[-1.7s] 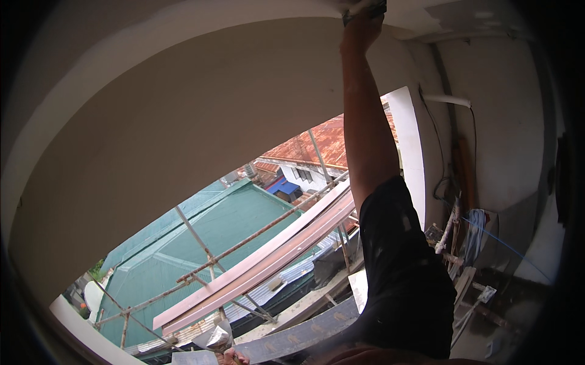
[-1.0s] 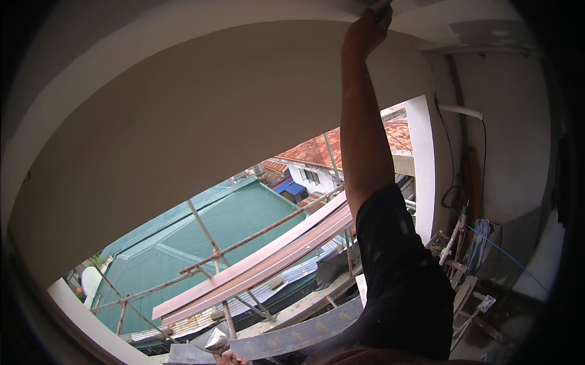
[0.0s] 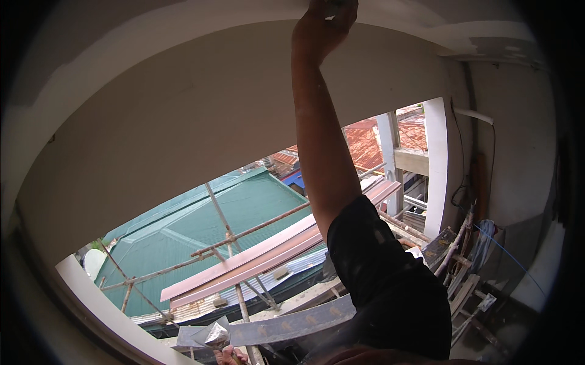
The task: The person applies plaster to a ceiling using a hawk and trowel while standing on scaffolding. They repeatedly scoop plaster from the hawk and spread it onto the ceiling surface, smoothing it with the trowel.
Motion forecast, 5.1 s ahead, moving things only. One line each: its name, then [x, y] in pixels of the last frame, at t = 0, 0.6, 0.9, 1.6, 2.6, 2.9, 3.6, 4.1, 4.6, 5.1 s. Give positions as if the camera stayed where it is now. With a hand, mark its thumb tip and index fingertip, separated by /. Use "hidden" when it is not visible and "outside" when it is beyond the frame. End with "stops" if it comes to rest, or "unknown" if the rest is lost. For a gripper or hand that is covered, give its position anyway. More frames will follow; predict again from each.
dark rectangular plastering blade: [333, 5] [281, 34] [426, 49] [430, 34] [322, 17] [230, 23] [287, 272] [364, 183] [430, 43] [418, 24]
putty knife with yellow handle: [218, 336] [239, 325] [252, 311] [267, 309] [222, 338] [218, 341] [284, 295] [249, 279] [250, 290] [234, 303]
left hand: [227, 340]/[234, 343] [243, 331]/[250, 335] [259, 316]/[266, 320] [275, 314]/[282, 318] [229, 342]/[238, 345] [225, 347]/[234, 349] [272, 318]/[272, 327] [249, 298]/[250, 308] [252, 307]/[259, 321] [235, 319]/[243, 332]
right hand: outside [279, 44]/[288, 24] [425, 53]/[431, 47] [429, 35]/[435, 31] [312, 3]/outside [224, 17]/outside [299, 277]/[288, 268] [370, 189]/[364, 180] [431, 45]/[437, 40] [412, 24]/[422, 19]

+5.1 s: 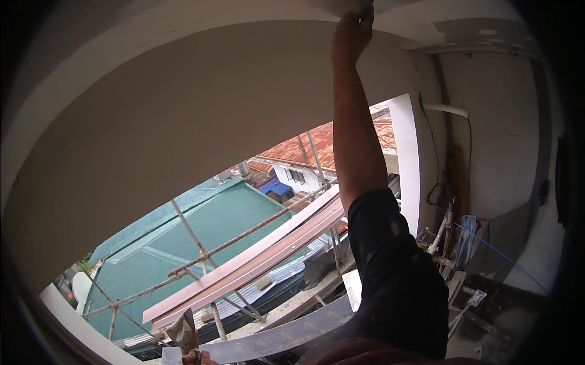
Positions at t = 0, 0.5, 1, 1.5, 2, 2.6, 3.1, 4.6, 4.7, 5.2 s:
dark rectangular plastering blade: [360, 9] [262, 9] [112, 74] [201, 277] [252, 295] [247, 316] [254, 279] [280, 305] [283, 291] [274, 306]
putty knife with yellow handle: [184, 333] [167, 344] [162, 352] [201, 328] [211, 322] [231, 320] [237, 334] [232, 318] [225, 319] [255, 316]
left hand: [187, 348]/[195, 360] [169, 359]/outside outside [196, 349]/[202, 327] [213, 343]/[210, 320] [237, 333]/[225, 316] [239, 351]/[239, 337] [237, 338]/[227, 319] [238, 334]/[226, 321] [251, 335]/[249, 316]
right hand: [351, 9]/[366, 3] [248, 3]/outside [102, 77]/[112, 28] [210, 282]/[201, 266] [255, 297]/[244, 300] [256, 309]/[252, 311] [270, 286]/[262, 277] [293, 306]/[285, 302] [293, 296]/[287, 291] [281, 305]/[271, 301]

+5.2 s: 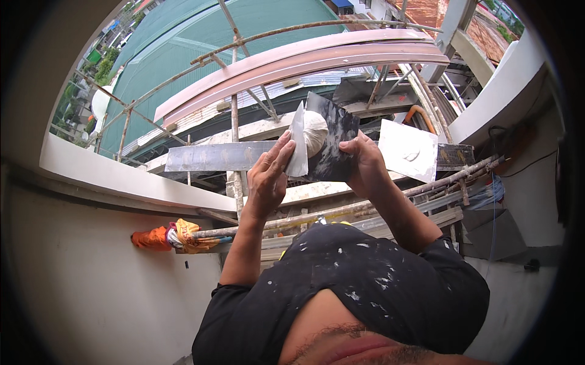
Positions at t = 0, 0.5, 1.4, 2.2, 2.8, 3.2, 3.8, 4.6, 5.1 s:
dark rectangular plastering blade: [331, 139] [390, 93] [378, 142] hidden hidden hidden hidden hidden hidden
putty knife with yellow handle: [298, 142] [327, 152] [281, 108] [285, 118] [230, 116] [217, 128] [193, 158] [164, 181] [148, 199]
left hand: [282, 166]/[292, 142] [308, 175]/[304, 185] [313, 142]/[293, 115] [302, 146]/[291, 124] [249, 136]/[256, 148] [238, 148]/[245, 157] [216, 172]/[214, 170] [186, 195]/[171, 179] [169, 209]/[173, 212]
right hand: [343, 144]/[329, 129] [393, 119]/[395, 95] [401, 154]/[395, 129] unknown

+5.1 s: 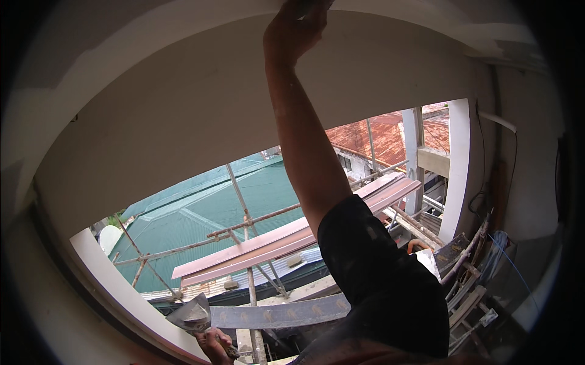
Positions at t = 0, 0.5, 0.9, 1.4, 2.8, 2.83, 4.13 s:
dark rectangular plastering blade: [306, 5] [421, 48] [451, 45] [439, 30] [246, 27] [246, 27] [454, 52]
putty knife with yellow handle: [193, 318] [222, 305] [235, 292] [235, 301] [188, 327] [189, 325] [256, 264]
left hand: [211, 330]/[215, 332] [230, 316]/[238, 320] [246, 304]/[252, 308] [247, 310]/[253, 314] [199, 339]/[204, 344] [201, 337]/[206, 343] [252, 287]/[260, 292]
right hand: outside [417, 55]/[424, 49] [449, 44]/[457, 41] [437, 28]/[451, 24] [246, 12]/outside [246, 12]/outside [453, 55]/[459, 49]

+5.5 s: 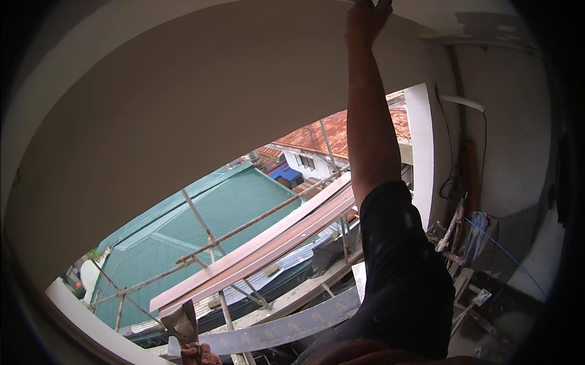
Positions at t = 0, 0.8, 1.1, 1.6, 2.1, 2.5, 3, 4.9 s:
dark rectangular plastering blade: [375, 3] [232, 3] [143, 35] [125, 225] [269, 263] [408, 26] [398, 2] [208, 287]
putty knife with yellow handle: [182, 325] [161, 349] [157, 358] [179, 332] [227, 301] [214, 294] [201, 305] [216, 324]
left hand: [189, 347]/[197, 351] outside outside [179, 354]/[185, 363] [222, 323]/[227, 338] [213, 317]/[217, 325] [204, 326]/[208, 334] [212, 344]/[214, 352]
right hand: outside outside [141, 24]/outside [145, 236]/[142, 227] [288, 251]/[272, 248] [406, 32]/[413, 27] outside [223, 294]/[216, 283]

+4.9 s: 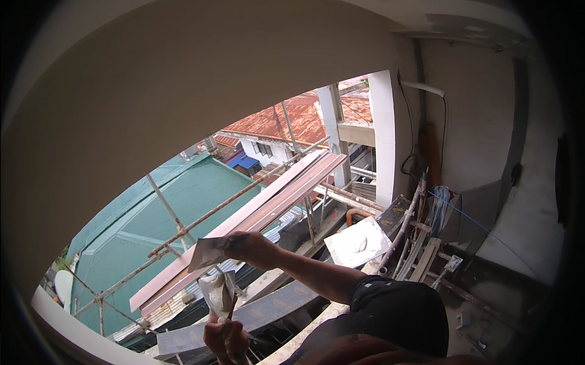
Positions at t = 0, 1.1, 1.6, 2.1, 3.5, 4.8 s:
dark rectangular plastering blade: [210, 252] [276, 262] [292, 210] [290, 245] [287, 231] [290, 230]
putty knife with yellow handle: [219, 296] [255, 268] [254, 275] [259, 271] [262, 273] [262, 288]
left hand: [219, 319]/[224, 327] [260, 282]/[251, 265] [260, 292]/[258, 279] [266, 295]/[255, 274] [263, 297]/[255, 274] [272, 302]/[263, 291]
right hand: [227, 256]/[218, 247] [283, 255]/[280, 257] [304, 217]/[300, 203] [303, 241]/[289, 242] [299, 241]/[300, 244] [303, 232]/[297, 225]

